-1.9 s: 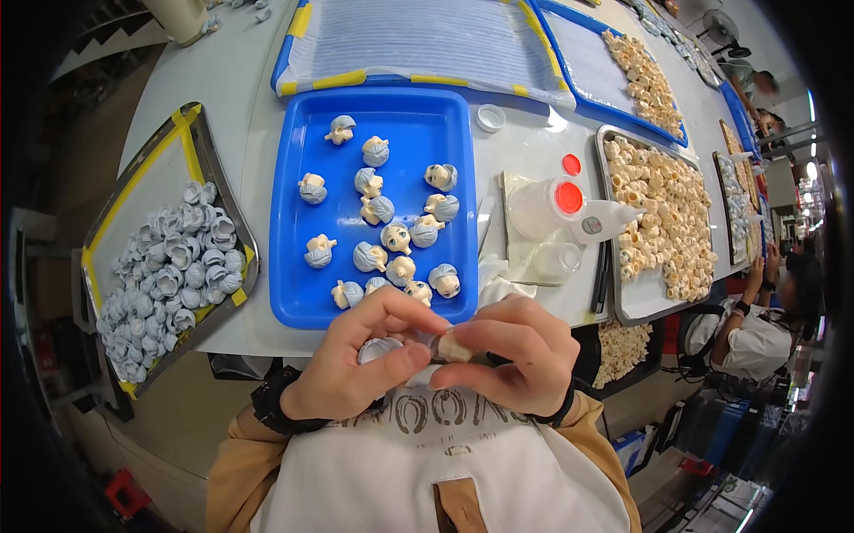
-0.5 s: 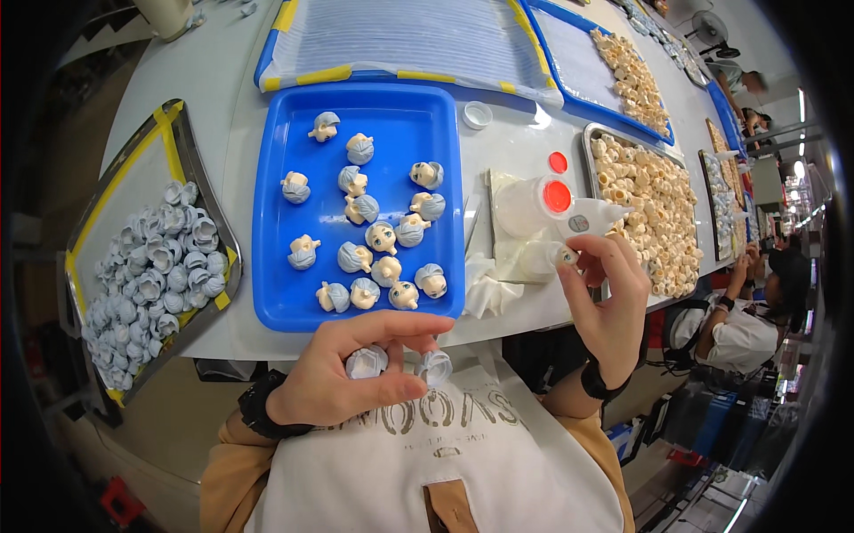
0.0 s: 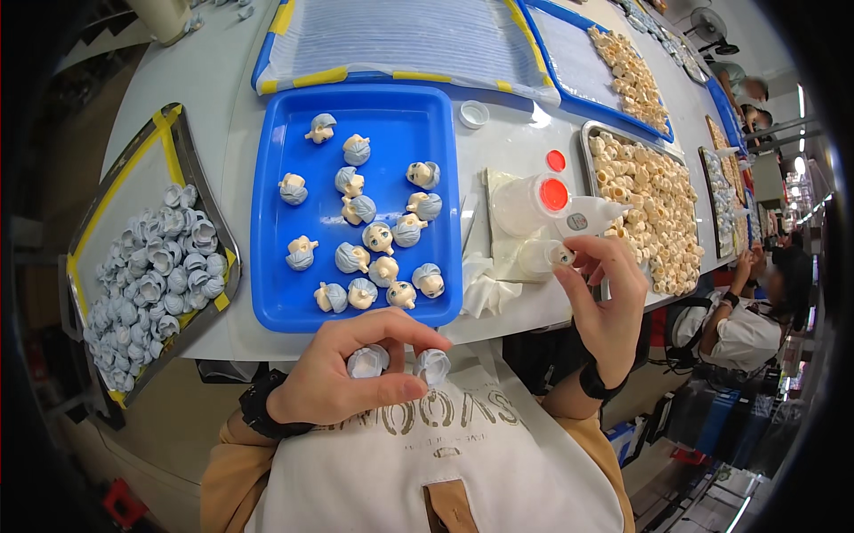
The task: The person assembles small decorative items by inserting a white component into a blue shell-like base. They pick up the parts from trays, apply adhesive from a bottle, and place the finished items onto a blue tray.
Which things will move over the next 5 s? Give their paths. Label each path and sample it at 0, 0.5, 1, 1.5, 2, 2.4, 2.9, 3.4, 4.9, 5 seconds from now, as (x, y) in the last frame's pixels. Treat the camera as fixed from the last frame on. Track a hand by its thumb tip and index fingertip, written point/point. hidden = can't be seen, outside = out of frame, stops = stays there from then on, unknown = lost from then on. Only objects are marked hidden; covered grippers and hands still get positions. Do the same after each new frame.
cream doll head: (562, 256) (564, 263) (572, 267) (444, 359) (431, 388) (438, 355) (419, 274) stops
blue hair shell: (432, 366) (433, 368) (424, 359) (424, 355) (418, 377) (421, 355) (425, 281) stops
cream doll head: hidden hidden hidden hidden hidden hidden hidden hidden (547, 324) (584, 289)
blue hair shell: hidden hidden hidden hidden hidden hidden hidden (279, 299) (415, 364) (419, 370)
bunch of blue hair shells: (368, 361) (368, 362) (360, 355) (358, 359) (360, 366) (353, 366) (252, 329) (279, 351) (360, 363) (365, 366)
left hand: (427, 394)/(441, 343) (427, 397)/(440, 347) (422, 386)/(432, 332) (424, 385)/(431, 329) (416, 382)/(424, 368) (411, 361)/(404, 382) (213, 231)/(231, 285) (245, 284)/(303, 259) (408, 387)/(427, 339) (414, 392)/(433, 343)
right hand: (561, 267)/(573, 245) (564, 274)/(577, 252) (566, 288)/(586, 268) (455, 370)/(456, 347) (406, 389)/(421, 348) (419, 368)/(428, 320) (448, 324)/(443, 298) (640, 279)/(650, 259) (543, 340)/(553, 308) (584, 303)/(596, 274)

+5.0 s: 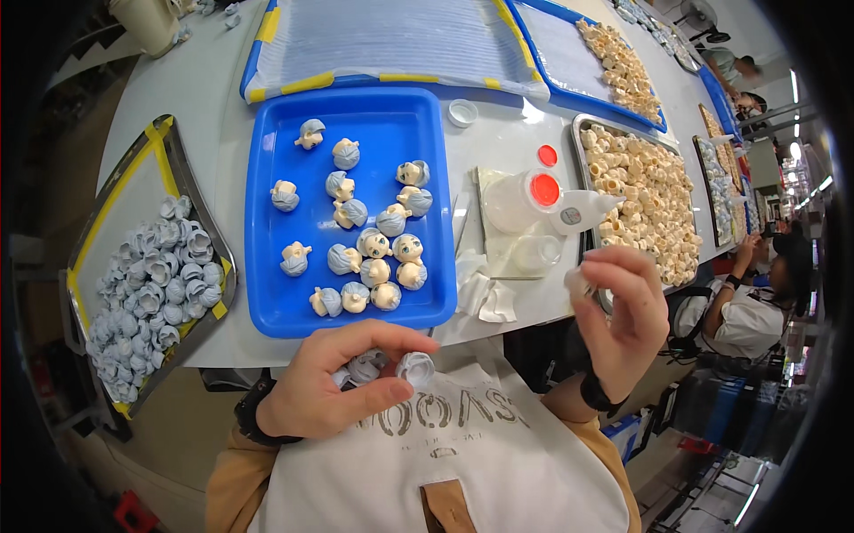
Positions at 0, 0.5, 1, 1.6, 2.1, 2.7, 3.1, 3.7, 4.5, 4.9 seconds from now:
cream doll head: (578, 282) (561, 253) (558, 255) (483, 375) (423, 360) (421, 356) (427, 296) stops
blue hair shell: (415, 370) (417, 375) (415, 374) (416, 363) (408, 358) (418, 364) (421, 302) (416, 297) stops
blue hair shell: hidden hidden hidden hidden hidden hidden (299, 319) (317, 326) (355, 343) (366, 332)
bunch of blue hair shells: (362, 368) (359, 372) (359, 372) (360, 361) (358, 363) (370, 369) hidden hidden (326, 359) (339, 367)
left hand: (411, 392)/(428, 343) (411, 398)/(432, 350) (414, 400)/(430, 349) (424, 397)/(415, 334) (416, 374)/(412, 300) (422, 371)/(424, 293) (297, 329)/(289, 275) (310, 345)/(312, 287) (367, 360)/(385, 342) (374, 343)/(401, 330)
right hand: (579, 297)/(589, 267) (564, 266)/(566, 240) (562, 269)/(569, 248) (476, 385)/(492, 368) (425, 398)/(418, 346) (414, 382)/(424, 330) (440, 323)/(430, 275) (496, 371)/(522, 313) (657, 270)/(659, 262) (672, 266)/(675, 258)

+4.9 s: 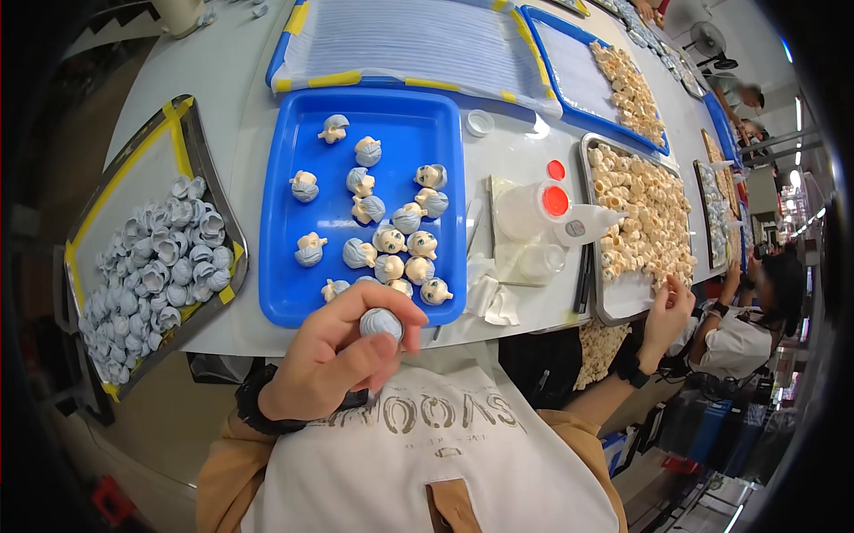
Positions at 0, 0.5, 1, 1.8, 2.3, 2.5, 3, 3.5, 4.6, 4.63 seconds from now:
cream doll head: (671, 292) (641, 312) (426, 386) (442, 379) (443, 356) (442, 357) (581, 265) (561, 262) (446, 349) (457, 348)
blue hair shell: (380, 325) (379, 343) (395, 325) (419, 346) (425, 349) (424, 353) (423, 350) (424, 350) (428, 344) (438, 343)
bunch of blue hair shells: (351, 358) (370, 368) (380, 360) (384, 351) (377, 350) (375, 351) (370, 344) (368, 345) (379, 341) (387, 343)
left hand: (389, 335)/(413, 326) (356, 313)/(410, 361) (368, 304)/(425, 341) (403, 359)/(440, 334) (419, 380)/(440, 317) (421, 385)/(428, 329) (419, 380)/(420, 326) (419, 380)/(426, 324) (430, 372)/(428, 324) (435, 368)/(436, 324)
right hand: (667, 285)/(670, 277) (639, 326)/(648, 290) (421, 396)/(421, 363) (425, 402)/(440, 358) (439, 374)/(446, 342) (442, 378)/(445, 346) (585, 280)/(594, 257) (566, 273)/(575, 253) (449, 366)/(447, 333) (452, 369)/(456, 329)

